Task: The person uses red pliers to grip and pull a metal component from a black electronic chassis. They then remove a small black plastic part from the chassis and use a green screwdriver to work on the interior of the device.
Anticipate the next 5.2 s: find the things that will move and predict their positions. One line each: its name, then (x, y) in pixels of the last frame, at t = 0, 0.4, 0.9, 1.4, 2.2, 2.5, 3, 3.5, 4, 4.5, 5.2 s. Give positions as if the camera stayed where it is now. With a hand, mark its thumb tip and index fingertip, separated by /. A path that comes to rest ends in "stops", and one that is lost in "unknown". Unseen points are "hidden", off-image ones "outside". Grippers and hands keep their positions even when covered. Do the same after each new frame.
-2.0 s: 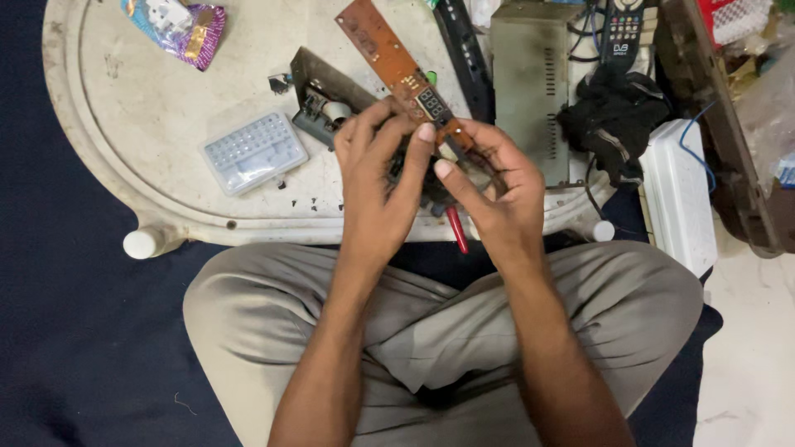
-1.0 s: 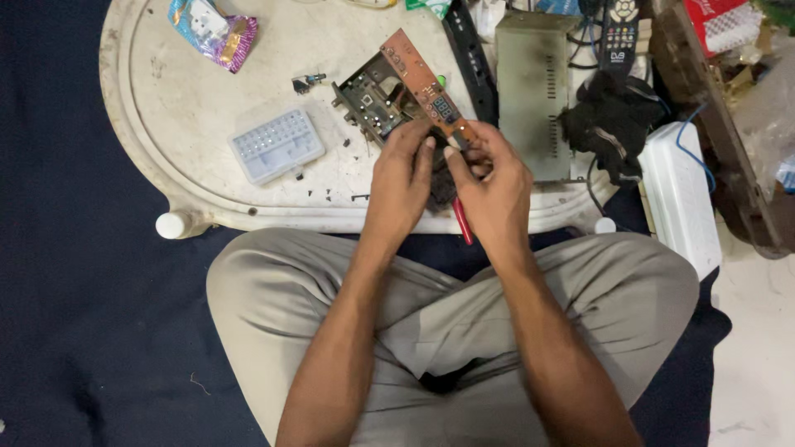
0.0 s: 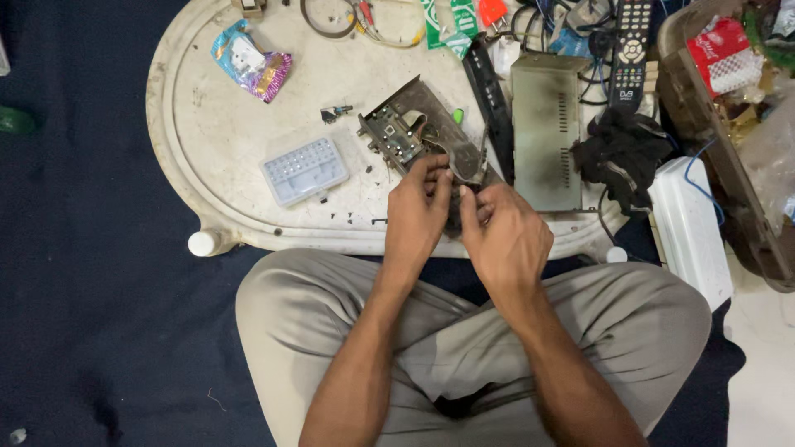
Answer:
small black and blue push switch: (334, 113) (334, 113) (334, 113) (334, 113) (331, 111) (386, 142) (490, 180) (491, 204) (490, 195) stops
left hand: (448, 173)/(443, 158) (431, 164)/(431, 152) (369, 166)/(388, 161) (365, 183)/(370, 166) (350, 178)/(353, 163) (383, 161)/(372, 130) (478, 206)/(474, 159) (470, 218)/(471, 182) (463, 204)/(473, 170) (471, 210)/(473, 167) (480, 218)/(459, 189)
right hand: (465, 192)/(480, 207) (440, 176)/(445, 161) (375, 140)/(378, 118) (355, 134)/(357, 116) (348, 128)/(349, 109) (405, 161)/(409, 134) (507, 202)/(520, 168) (507, 226)/(533, 195) (509, 229)/(529, 199) (517, 215)/(525, 197) (511, 197)/(497, 179)

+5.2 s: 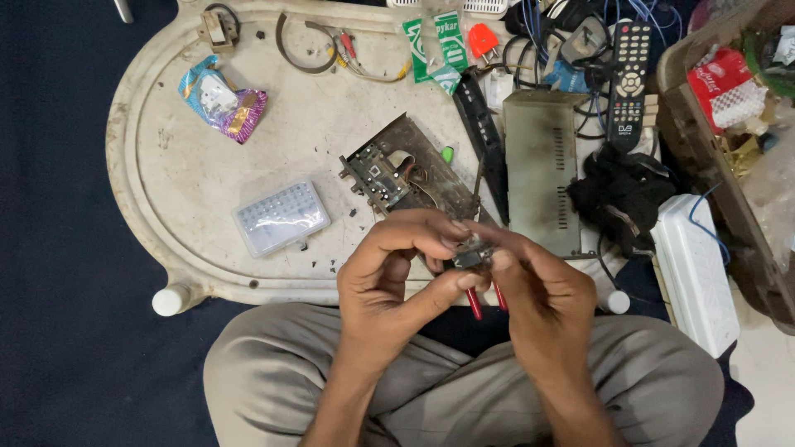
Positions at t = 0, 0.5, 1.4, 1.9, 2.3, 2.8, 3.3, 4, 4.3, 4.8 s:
small black and blue push switch: (471, 257) (456, 237) (464, 237) (458, 234) (453, 232) (452, 231) (451, 229) (431, 211) (410, 204) (430, 210)
left hand: (464, 284)/(439, 253) (431, 251)/(415, 217) (438, 246)/(435, 223) (442, 247)/(425, 220) (440, 249)/(420, 225) (441, 248)/(419, 224) (441, 243)/(419, 220) (438, 227)/(420, 187) (409, 213)/(403, 185) (432, 221)/(428, 193)
right hand: (499, 253)/(483, 229) (491, 268)/(491, 243) (490, 270)/(510, 244) (491, 263)/(500, 234) (486, 255)/(494, 224) (488, 255)/(493, 224) (486, 252)/(491, 222) (483, 235)/(474, 215) (478, 243)/(472, 218) (467, 250)/(469, 218)

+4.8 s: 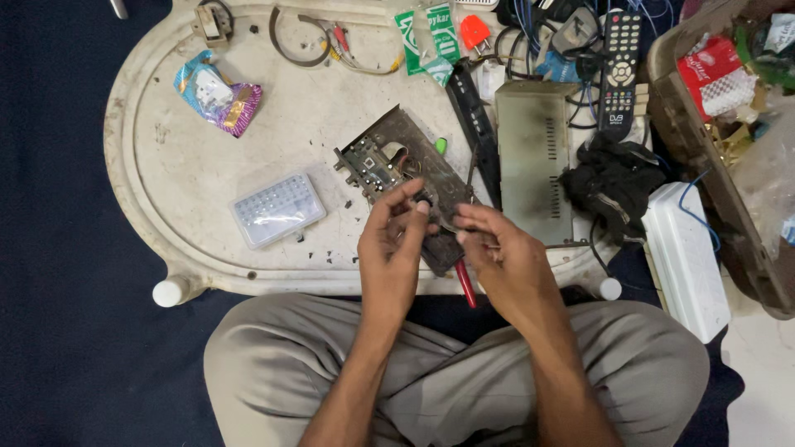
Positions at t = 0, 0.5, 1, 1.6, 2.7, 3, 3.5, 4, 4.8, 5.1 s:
orange display circuit board: (471, 174) (471, 174) (471, 174) (472, 173) (477, 167) (477, 162) (484, 160) stops
small black and blue push switch: (422, 199) (421, 203) (416, 211) (427, 210) (426, 208) (426, 205) (427, 203) (423, 201) (448, 202) (447, 206)
left hand: (424, 209)/(420, 182) (423, 209)/(420, 190) (419, 218)/(416, 205) (428, 220)/(426, 203) (427, 216)/(424, 201) (425, 213)/(423, 197) (426, 213)/(423, 195) (420, 207)/(418, 191) (432, 205)/(438, 187) (434, 208)/(438, 189)
right hand: (459, 238)/(461, 207) (466, 232)/(479, 203) (458, 227)/(477, 213) (468, 229)/(472, 205) (466, 229)/(481, 221) (468, 229)/(481, 218) (490, 209)/(492, 191) (485, 206)/(489, 182) (471, 190)/(491, 170) (478, 178)/(488, 172)

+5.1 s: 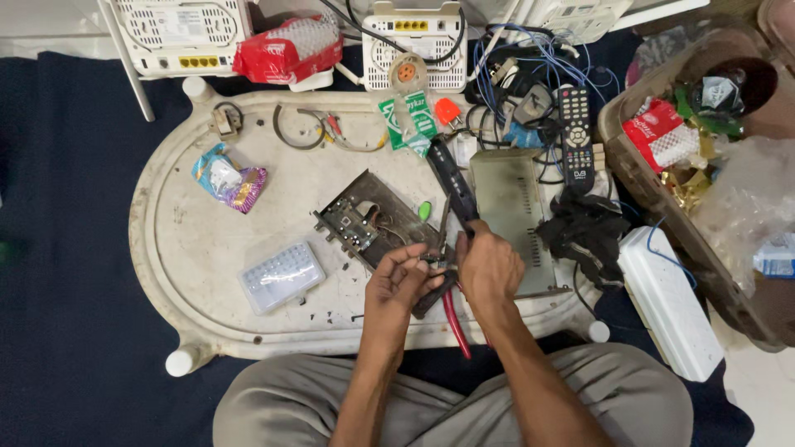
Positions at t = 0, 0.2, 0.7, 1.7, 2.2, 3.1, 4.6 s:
small black and blue push switch: (434, 261) (433, 261) (421, 251) (424, 259) (445, 268) (456, 279) (460, 292)
long black plastic front panel: (456, 192) (455, 192) (426, 177) (411, 210) (407, 212) (379, 241) (357, 248)
left hand: (422, 263)/(424, 246) (421, 264)/(424, 248) (405, 256)/(407, 236) (408, 272)/(407, 247) (429, 281)/(429, 255) (437, 292)/(441, 271) (452, 332)/(441, 303)
right hand: (463, 234)/(472, 228) (461, 229)/(469, 234) (449, 237)/(460, 226) (440, 266)/(463, 261) (438, 271)/(506, 279) (437, 289)/(484, 252) (448, 317)/(466, 259)

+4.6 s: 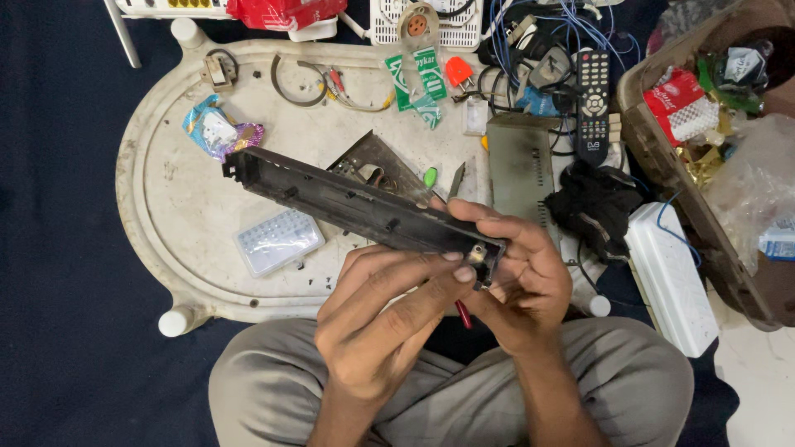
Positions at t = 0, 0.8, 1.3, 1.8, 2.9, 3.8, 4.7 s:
small black and blue push switch: (476, 261) (469, 257) (470, 250) (479, 243) (487, 220) (460, 219) (458, 220)
long black plastic front panel: (365, 211) (361, 214) (354, 210) (363, 210) (408, 191) (382, 191) (381, 188)
left hand: (466, 302)/(458, 270) (457, 286)/(448, 262) (458, 277)/(450, 256) (458, 277)/(467, 251) (400, 250)/(404, 229) (388, 252)/(388, 236) (373, 267)/(378, 248)
right hand: (460, 288)/(482, 227) (456, 281)/(476, 222) (460, 268)/(472, 221) (469, 257)/(483, 217) (477, 233)/(492, 197) (449, 232)/(462, 195) (448, 236)/(462, 198)

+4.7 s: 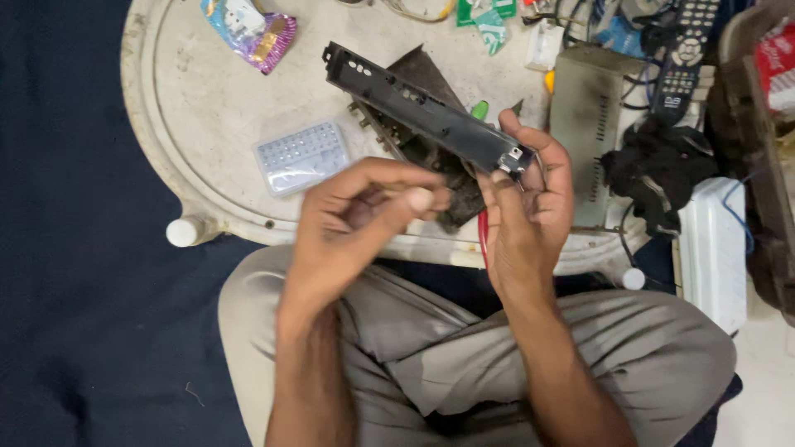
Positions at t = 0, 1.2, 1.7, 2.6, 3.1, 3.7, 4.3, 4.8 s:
small black and blue push switch: (512, 160) (488, 162) (487, 165) (485, 168) (506, 173) (506, 179) (496, 183) (503, 182)
long black plastic front panel: (429, 109) (407, 121) (400, 126) (399, 129) (398, 118) (385, 121) (366, 133) (379, 123)
small metal screw: hidden hidden hidden hidden (454, 213) (468, 212) (477, 195) (463, 175)
left hand: (418, 201)/(425, 179) (380, 180)/(371, 175) (347, 206)/(341, 195) (385, 199)/(372, 187) (443, 221)/(438, 196) (466, 225)/(448, 196) (464, 205)/(457, 183) (452, 194)/(442, 170)
right hand: (496, 177)/(523, 135) (473, 177)/(496, 135) (472, 181)/(492, 136) (472, 182)/(494, 138) (487, 186)/(518, 136) (492, 194)/(513, 150) (483, 200)/(505, 150) (487, 195)/(511, 148)

